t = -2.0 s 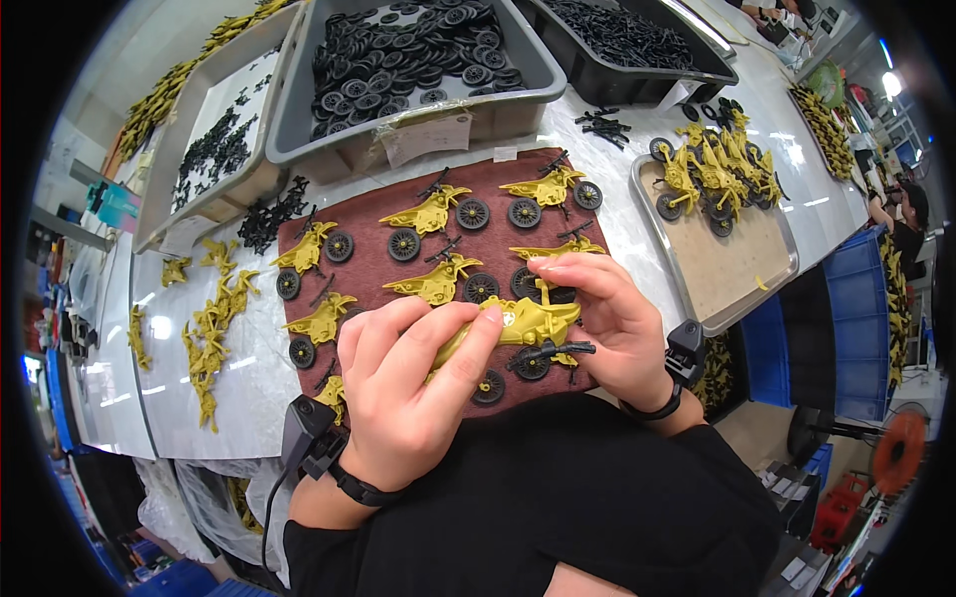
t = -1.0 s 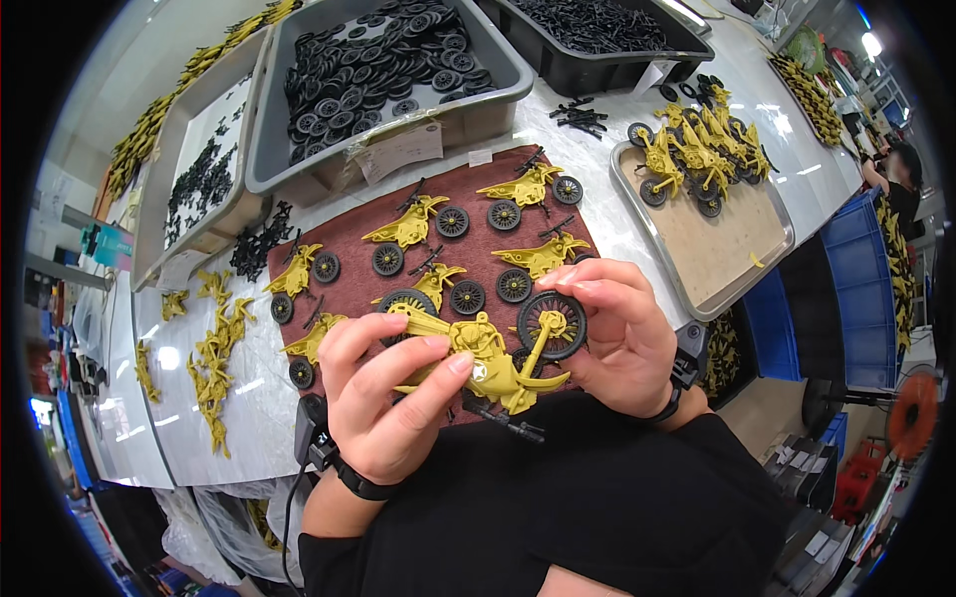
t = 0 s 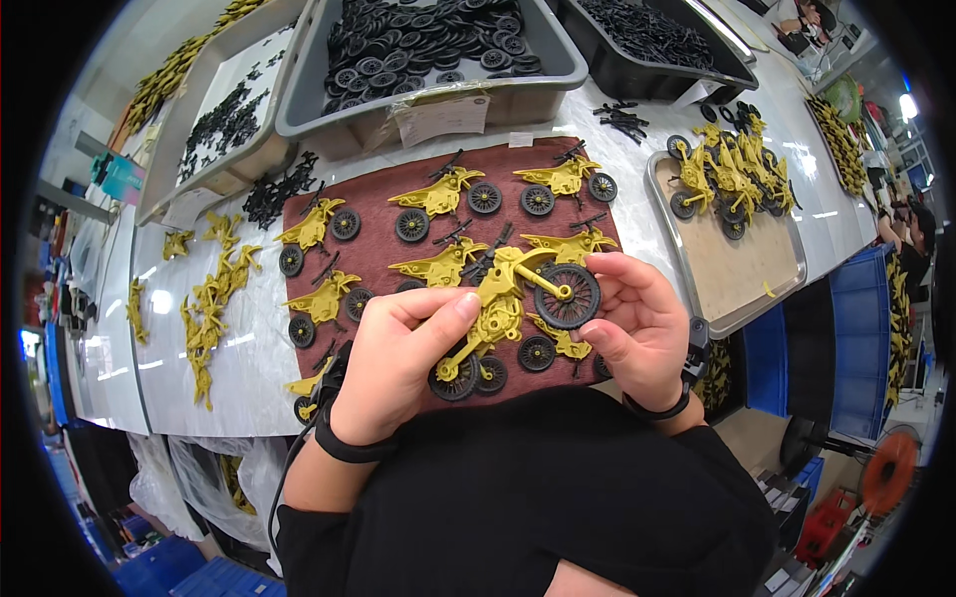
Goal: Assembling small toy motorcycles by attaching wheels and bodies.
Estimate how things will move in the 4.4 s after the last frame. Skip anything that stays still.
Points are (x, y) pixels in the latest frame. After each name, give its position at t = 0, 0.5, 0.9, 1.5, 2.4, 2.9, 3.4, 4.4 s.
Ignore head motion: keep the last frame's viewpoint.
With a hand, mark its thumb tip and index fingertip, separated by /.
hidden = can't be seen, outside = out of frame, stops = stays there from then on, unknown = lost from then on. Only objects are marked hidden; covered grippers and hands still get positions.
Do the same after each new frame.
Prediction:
yellow toy motorcycle with black wheels: (500, 306) (506, 311) (507, 310) (510, 315) (500, 333) (512, 314) (517, 332) (501, 325)
left hand: (470, 305)/(487, 300) (477, 284)/(496, 325) (479, 285)/(504, 322) (477, 298)/(504, 313) (512, 356)/(494, 287) (498, 354)/(493, 327) (499, 377)/(505, 373) (500, 343)/(480, 305)
right hand: (580, 336)/(589, 252) (580, 327)/(581, 265) (582, 320)/(582, 261) (598, 316)/(590, 255) (546, 351)/(552, 284) (547, 332)/(556, 303) (552, 358)/(579, 349) (532, 353)/(542, 298)

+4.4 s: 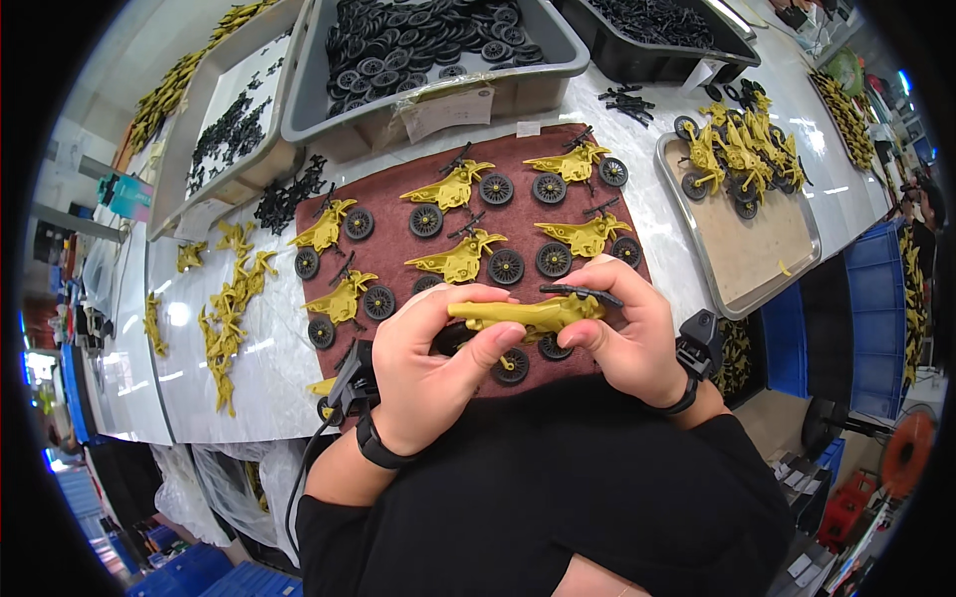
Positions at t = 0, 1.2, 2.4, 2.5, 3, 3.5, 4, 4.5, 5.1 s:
yellow toy motorcycle with black wheels: (520, 316) (535, 326) (464, 315) (439, 324) (247, 354) (268, 372) (273, 376) (275, 368) (274, 367)
left hand: (519, 335)/(498, 298) (526, 365)/(513, 296) (478, 343)/(441, 277) (447, 347)/(406, 289) (246, 373)/(232, 363) (282, 392)/(250, 378) (277, 388)/(250, 370) (283, 379)/(260, 362) (284, 379)/(261, 364)
right hand: (552, 344)/(559, 288) (567, 279)/(543, 327) (501, 347)/(476, 308) (483, 350)/(462, 310) outside outside outside outside outside

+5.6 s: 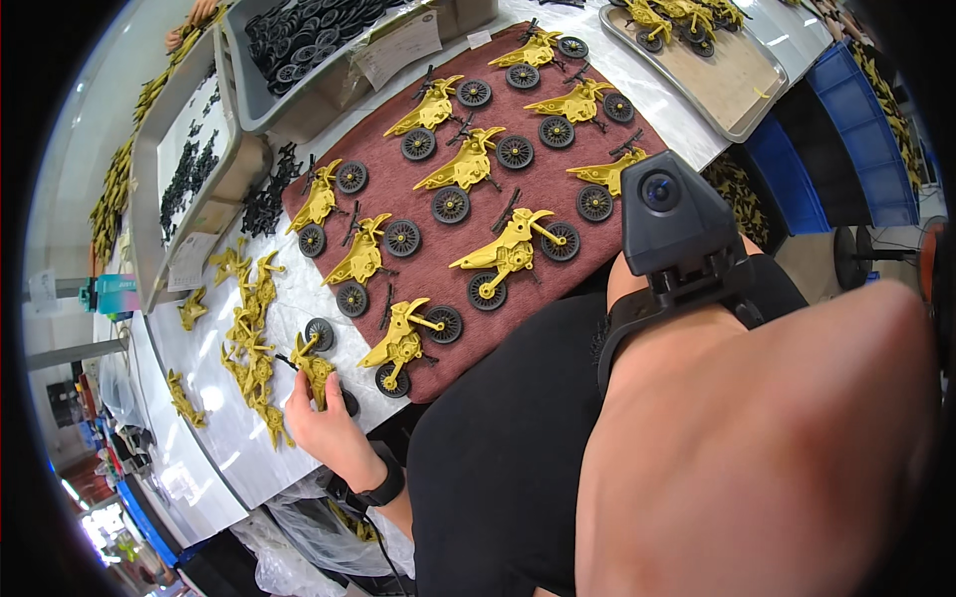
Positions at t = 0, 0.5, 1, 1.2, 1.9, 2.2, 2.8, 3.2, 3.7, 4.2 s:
yellow toy motorcycle with black wheels: (315, 372) (315, 371) (321, 361) (324, 362) (330, 357) (325, 357) (310, 371) (309, 381) (306, 389) (316, 376)
small black plastic kickstand: hidden hidden hidden hidden (265, 223) (330, 327) hidden hidden hidden (343, 394)
left hand: (330, 379)/(302, 375) (328, 380)/(300, 376) (339, 377)/(310, 370) (342, 375)/(313, 369) (353, 367)/(318, 366) (349, 367)/(314, 364) (347, 372)/(286, 376) (350, 373)/(284, 386) (348, 388)/(281, 396) (363, 384)/(303, 373)

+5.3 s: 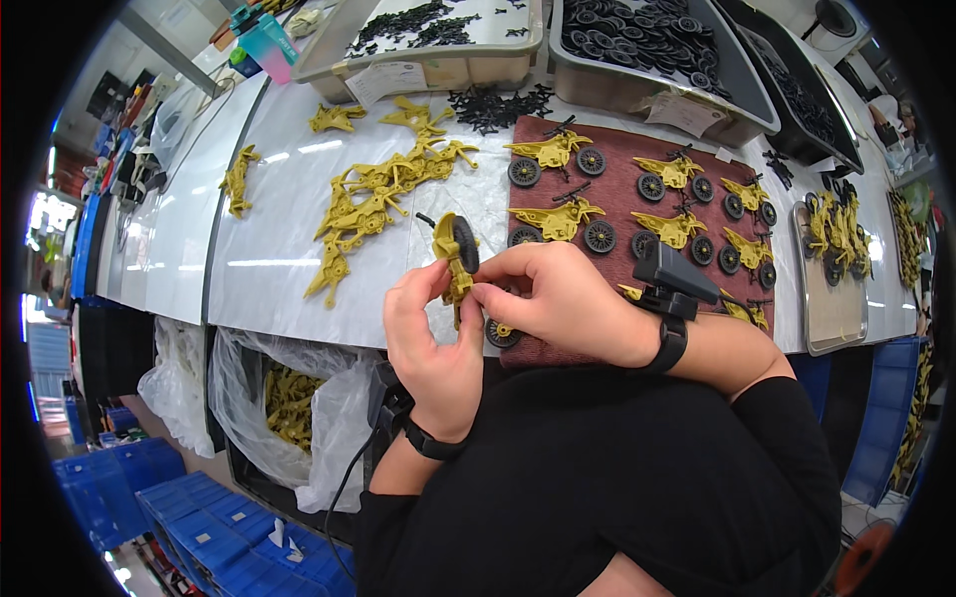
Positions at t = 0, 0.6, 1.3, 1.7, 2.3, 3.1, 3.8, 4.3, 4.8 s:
yellow toy motorcycle with black wheels: (456, 264) (438, 269) (441, 271) (441, 273) (438, 276) (443, 270) (450, 265) (443, 270) (433, 272)
left hand: (466, 298)/(433, 261) (448, 297)/(412, 259) (454, 301)/(416, 258) (458, 298)/(413, 259) (459, 307)/(412, 261) (475, 292)/(414, 255) (464, 296)/(418, 252) (461, 299)/(423, 257) (456, 299)/(413, 251)
right hand: (482, 297)/(472, 280) (469, 288)/(462, 286) (470, 296)/(463, 283) (473, 300)/(468, 285) (471, 319)/(472, 297) (469, 304)/(473, 296) (477, 302)/(471, 281) (472, 311)/(476, 294) (464, 322)/(457, 283)

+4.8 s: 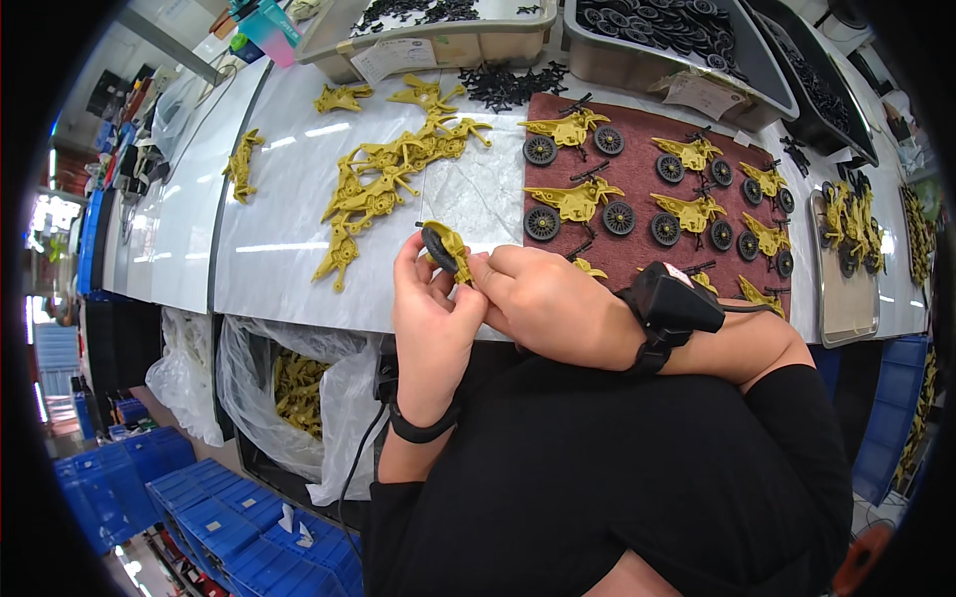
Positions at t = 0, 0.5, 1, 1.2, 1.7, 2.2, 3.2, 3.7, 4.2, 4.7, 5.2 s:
yellow toy motorcycle with black wheels: (447, 254) (444, 244) (442, 234) (432, 236) (442, 236) (451, 241) (450, 238) (450, 238) (461, 230) stops
yellow motorcycle body half: hidden hidden hidden hidden (438, 238) (392, 258) (398, 250) (394, 259) (394, 269) stops
left hand: (471, 282)/(425, 232) (458, 269)/(434, 222) (443, 255)/(417, 212) (437, 255)/(412, 218) (448, 257)/(428, 217) (407, 278)/(377, 247) (412, 267)/(378, 231) (410, 277)/(384, 249) (487, 274)/(465, 241) stops
right hand: (479, 306)/(472, 266) (471, 275)/(471, 256) (490, 220)/(492, 224) (487, 212)/(495, 207) (470, 228)/(473, 203) (494, 204)/(486, 189) (490, 224)/(485, 223) (494, 234)/(493, 223) (495, 236)/(504, 229) stops

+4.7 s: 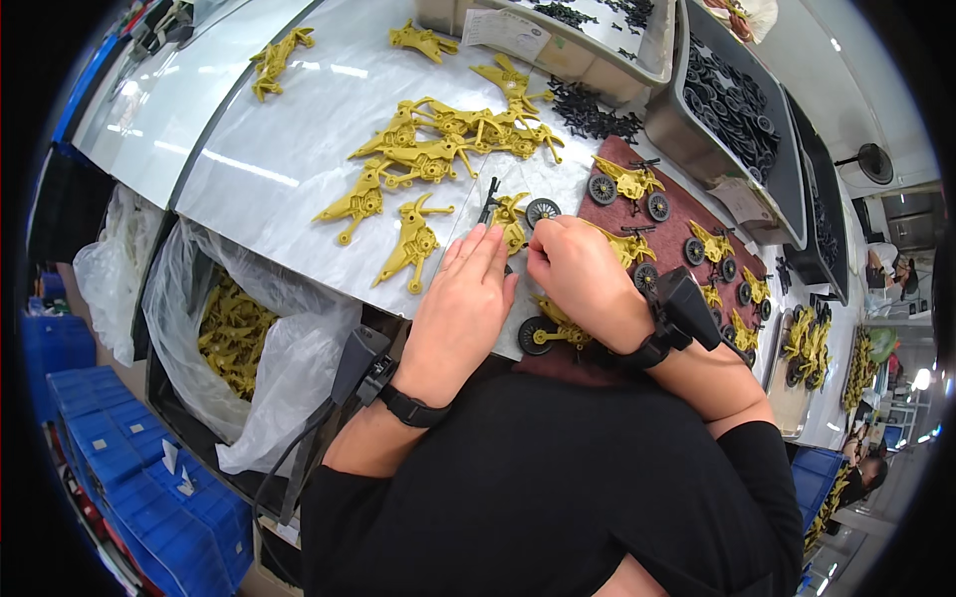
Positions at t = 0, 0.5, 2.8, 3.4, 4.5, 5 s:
yellow toy motorcycle with black wheels: (508, 230) (506, 225) (512, 244) (512, 244) (505, 249) (506, 249)
left hand: (507, 279)/(502, 243) (506, 278)/(501, 241) (491, 273)/(499, 231) stops
right hand: (533, 251)/(542, 250) (530, 244)/(536, 246) (542, 229)/(545, 211) (535, 235)/(539, 213) (523, 242)/(531, 233) (524, 250)/(533, 234)

